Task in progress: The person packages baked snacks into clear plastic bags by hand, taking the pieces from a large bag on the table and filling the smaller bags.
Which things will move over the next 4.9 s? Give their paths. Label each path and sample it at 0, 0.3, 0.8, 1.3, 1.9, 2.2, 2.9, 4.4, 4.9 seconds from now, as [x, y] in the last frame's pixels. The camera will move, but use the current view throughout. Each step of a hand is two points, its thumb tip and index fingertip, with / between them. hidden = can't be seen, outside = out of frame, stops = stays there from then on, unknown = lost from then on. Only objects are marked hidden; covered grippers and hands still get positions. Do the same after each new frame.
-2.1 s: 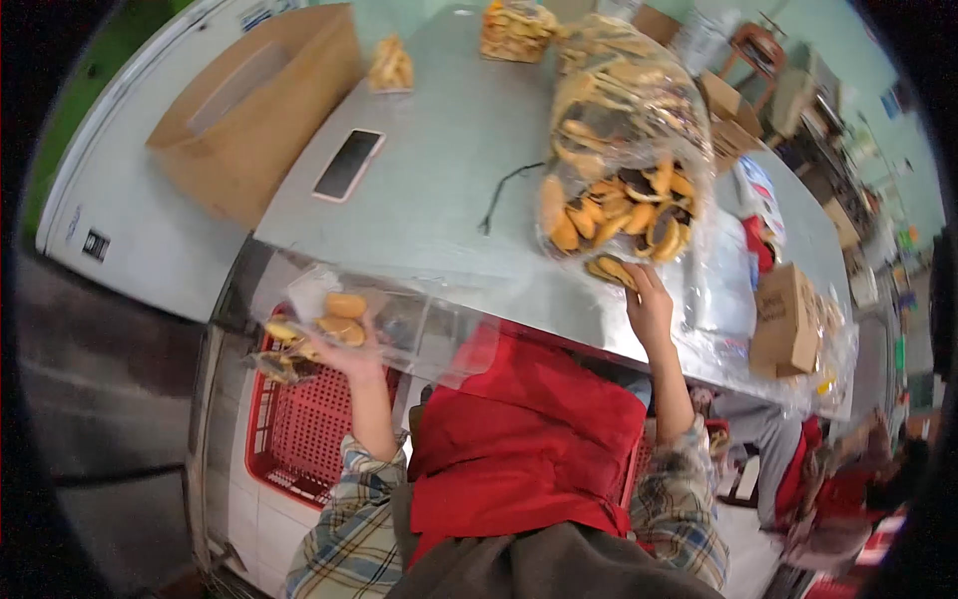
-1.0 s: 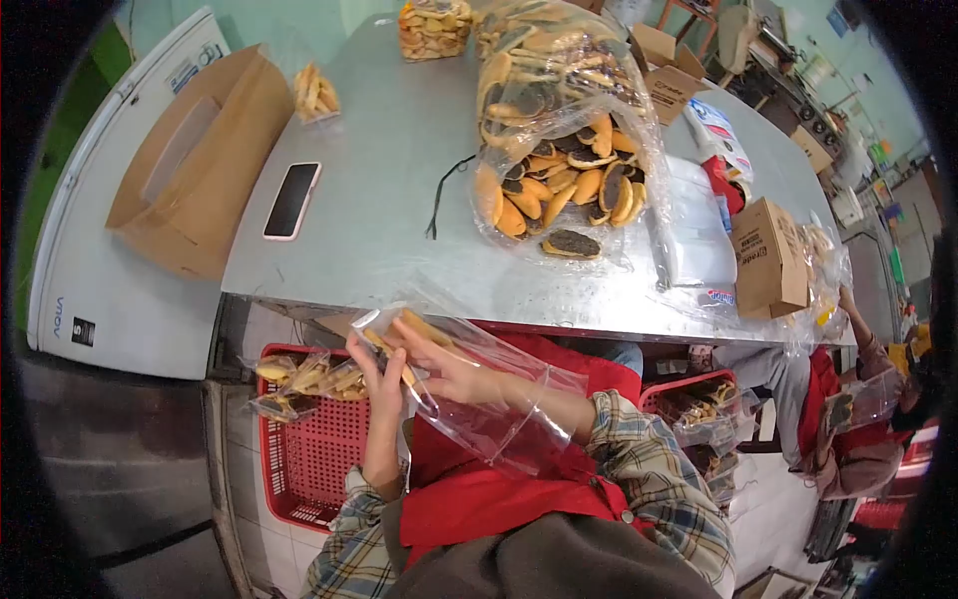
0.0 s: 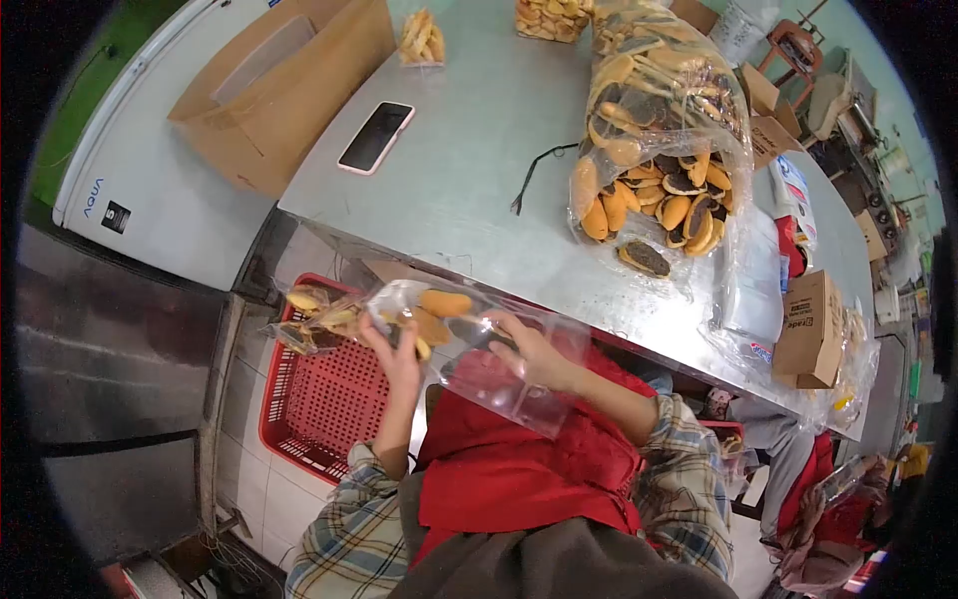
small clear plastic bag with lace print: [472, 352] [508, 369] [507, 380] [458, 345] [517, 370] [534, 384] [524, 380] [542, 363] [558, 381]
oval baked snack with dark topping: [473, 329] [448, 322] [441, 355] hidden hidden hidden hidden hidden hidden
oval baked snack with dark topping: hidden hidden hidden [625, 205] [478, 360] [477, 342] hidden hidden hidden
oval baked snack with dark topping: hidden hidden hidden hidden [613, 220] [613, 220] [613, 220] [485, 329] [506, 368]
left hand: [408, 325]/[371, 307] [457, 336]/[413, 301] [433, 336]/[405, 319] [382, 340]/[365, 339] [444, 347]/[412, 333] [469, 354]/[433, 327] [464, 338]/[428, 324] [480, 341]/[437, 313] [482, 379]/[472, 317]
right hand: [493, 344]/[481, 319] [478, 329]/[465, 307] [462, 377]/[448, 344] [624, 210]/[639, 190] [486, 366]/[472, 349] [503, 343]/[492, 322] [479, 358]/[479, 323] [499, 341]/[496, 312] [536, 385]/[524, 333]

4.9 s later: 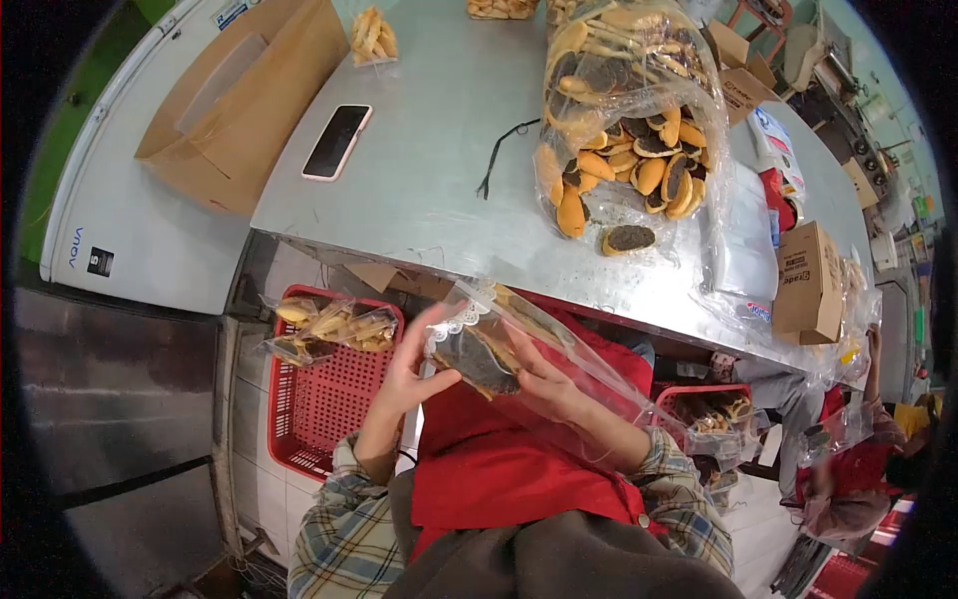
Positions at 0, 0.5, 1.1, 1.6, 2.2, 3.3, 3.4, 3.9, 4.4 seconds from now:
small clear plastic bag with lace print: [539, 367] [560, 392] [460, 329] [455, 332] [575, 378] [586, 396] [588, 393] [596, 414] [596, 422]
oval baked snack with dark topping: hidden hidden hidden [617, 194] [543, 367] [596, 379] [592, 376] [595, 383] [572, 408]
left hand: [460, 373]/[442, 311] [460, 409]/[499, 349] [381, 384]/[377, 313] [384, 391]/[373, 321] [478, 371]/[518, 345] [521, 375]/[522, 323] [528, 375]/[528, 321] [501, 415]/[549, 368] [500, 408]/[548, 356]
right hand: [515, 374]/[499, 320] [515, 376]/[499, 344] [574, 248]/[566, 262] [611, 200]/[612, 188] [529, 355]/[514, 329] [569, 378]/[540, 349] [560, 383]/[537, 359] [573, 386]/[545, 371] [578, 406]/[559, 396]

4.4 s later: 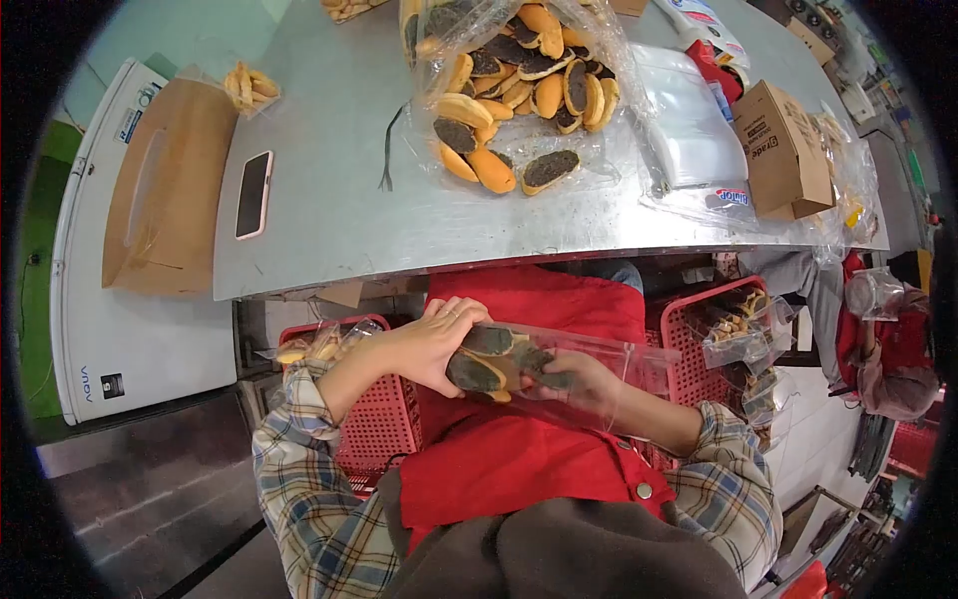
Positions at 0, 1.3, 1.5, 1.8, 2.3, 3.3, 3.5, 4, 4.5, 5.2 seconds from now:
small clear plastic bag with lace print: [561, 377] [594, 382] [587, 381] [580, 381] [586, 366] [510, 368] [494, 360] [427, 322] [462, 334] [430, 318]
oval baked snack with dark topping: [551, 169] [551, 169] [551, 169] [551, 169] [551, 169] [551, 169] [551, 169] [545, 169] [456, 336] hidden
oval baked snack with dark topping: [542, 367] [562, 380] [552, 383] [536, 379] hidden hidden hidden hidden hidden hidden
left hand: [457, 390]/[485, 325] [533, 368]/[519, 318] [533, 375]/[523, 314] [527, 381]/[517, 311] [525, 351]/[507, 291] [418, 386]/[410, 318] [395, 390]/[398, 337] [332, 377]/[345, 344] [375, 359]/[377, 329] [350, 367]/[358, 342]
right hand: [545, 364]/[526, 358] [594, 402]/[558, 340] [572, 420]/[549, 341] [554, 411]/[543, 347] [557, 374]/[538, 348] [484, 320]/[443, 346] [452, 324]/[426, 352] [566, 172]/[552, 149] [479, 339]/[462, 324] [573, 96]/[570, 62]

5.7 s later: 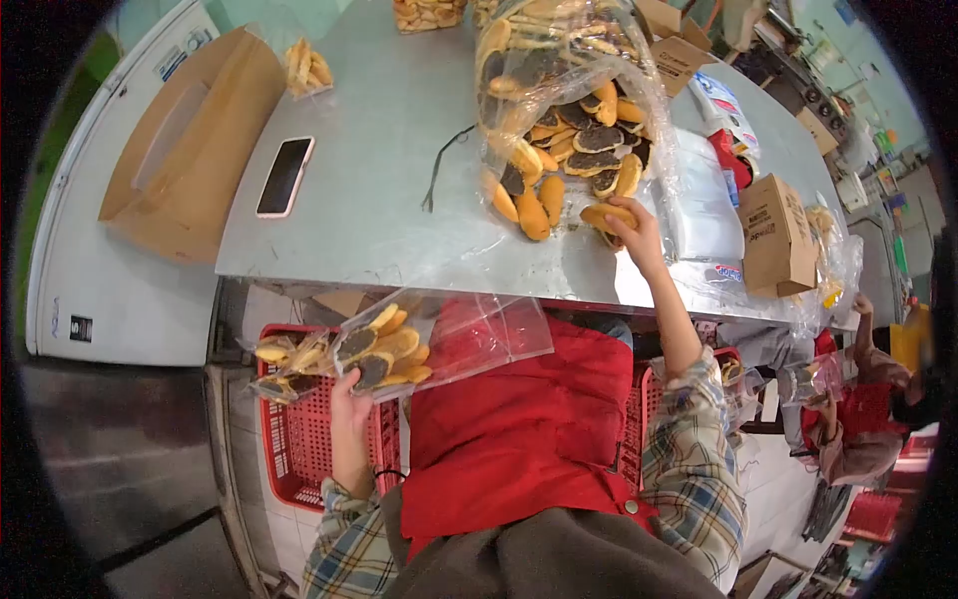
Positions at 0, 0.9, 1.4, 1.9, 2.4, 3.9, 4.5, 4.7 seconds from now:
small clear plastic bag with lace print: [439, 341] [450, 338] [487, 349] [455, 331] [431, 328] [434, 331] [506, 365] [504, 360]
oval baked snack with dark topping: [606, 217] [606, 221] [472, 355] hidden hidden hidden hidden hidden
oval baked snack with dark topping: [629, 175] [629, 175] [629, 175] [629, 175] [621, 194] hidden hidden hidden
oval baked snack with dark topping: hidden hidden hidden hidden hidden [598, 215] [469, 363] [466, 362]
left hand: [355, 370]/[360, 351] [363, 364]/[365, 342] [398, 366]/[398, 336] [367, 360]/[371, 333] [357, 369]/[359, 346] [352, 369]/[360, 349] [417, 371]/[422, 344] [416, 371]/[423, 348]
right hand: [606, 219]/[609, 207] [605, 237]/[612, 216] [505, 369]/[480, 340] [543, 274]/[528, 261] [636, 211]/[640, 193] [615, 216]/[613, 206] [482, 385]/[463, 364] [473, 382]/[455, 364]

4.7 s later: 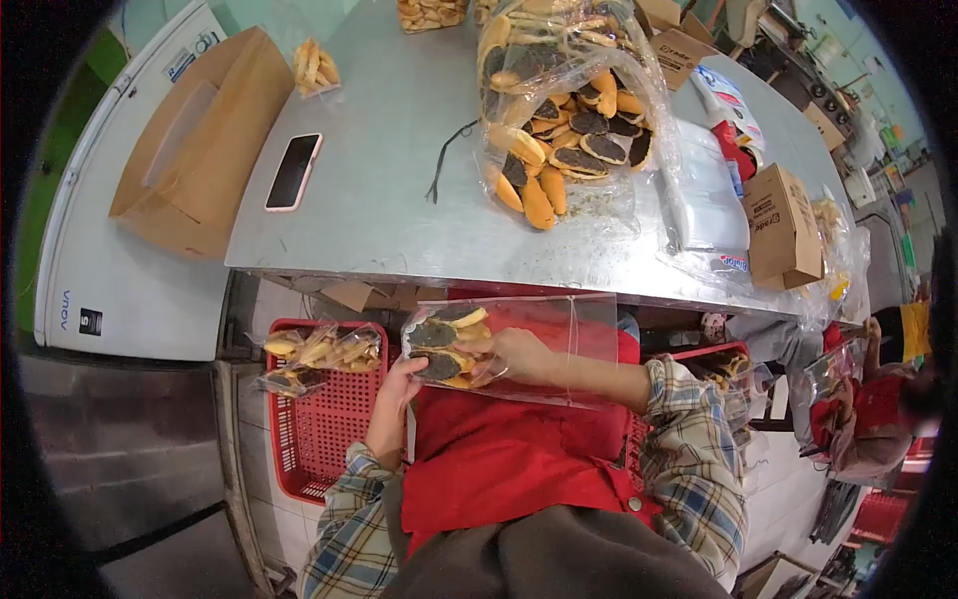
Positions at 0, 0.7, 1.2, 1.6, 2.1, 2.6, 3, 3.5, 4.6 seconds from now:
small clear plastic bag with lace print: [509, 349] [427, 370] [442, 327] [447, 330] [457, 334] [448, 328] [442, 330] [492, 350] [518, 406]
oval baked snack with dark topping: [581, 163] [574, 159] [577, 218] stops
oval baked snack with dark topping: hidden hidden hidden hidden [532, 160] [521, 165] [568, 175] [463, 333] [483, 395]
left hand: [421, 360]/[428, 338] [349, 373]/[364, 345] [358, 367]/[362, 344] [361, 372]/[368, 349] [368, 369]/[375, 347] [366, 367]/[374, 346] [360, 372]/[368, 348] [404, 379]/[398, 329] [402, 329]/[439, 358]
right hand: [476, 369]/[459, 351] [593, 164]/[603, 146] [561, 193]/[570, 185] [539, 156]/[546, 133] [525, 176]/[534, 154] [521, 178]/[521, 161] [575, 165]/[578, 157] [489, 329]/[477, 321] [497, 414]/[487, 387]

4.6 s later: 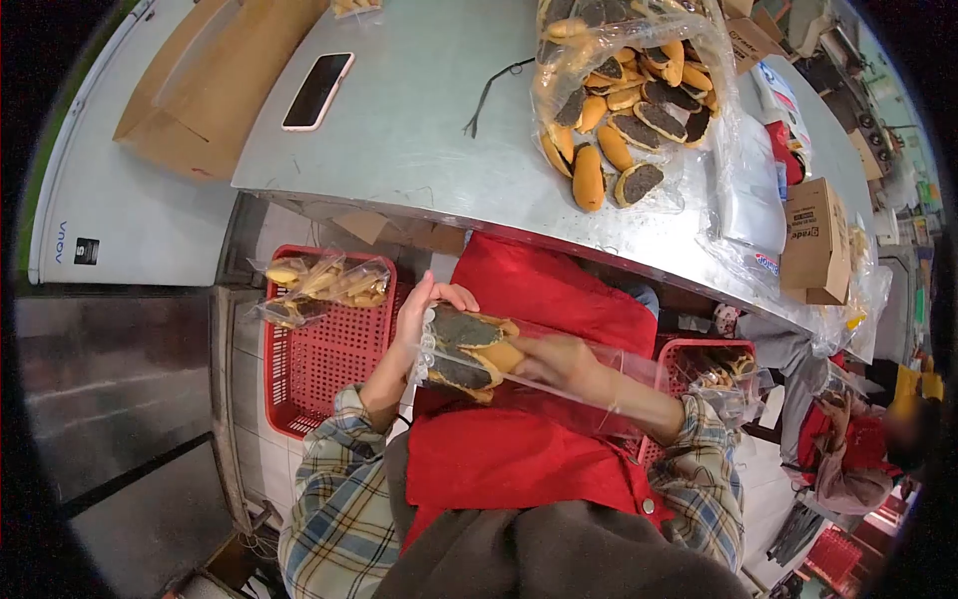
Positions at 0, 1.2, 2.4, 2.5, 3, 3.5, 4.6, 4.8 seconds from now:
small clear plastic bag with lace print: [536, 371] [533, 336] [449, 279] [457, 281] [454, 275] [464, 258] [499, 257] [477, 255]
oval baked snack with dark topping: [635, 130] [635, 130] [635, 130] [637, 131] [667, 151] [456, 253] [491, 264] [480, 272]
oval baked snack with dark topping: hidden hidden hidden hidden hidden hidden [503, 226] [478, 230]
left hand: [421, 270]/[458, 308] [451, 294]/[450, 273] [346, 306]/[366, 281] [348, 304]/[368, 281] [350, 301]/[361, 280] [361, 281]/[368, 261] [388, 251]/[397, 223] [365, 262]/[374, 239]
right hand: [513, 378]/[507, 347] [513, 346]/[511, 334] [657, 179]/[649, 157] [652, 150]/[650, 126] [679, 148]/[678, 139] [583, 168]/[569, 153] [538, 239]/[527, 218] [532, 231]/[534, 216]

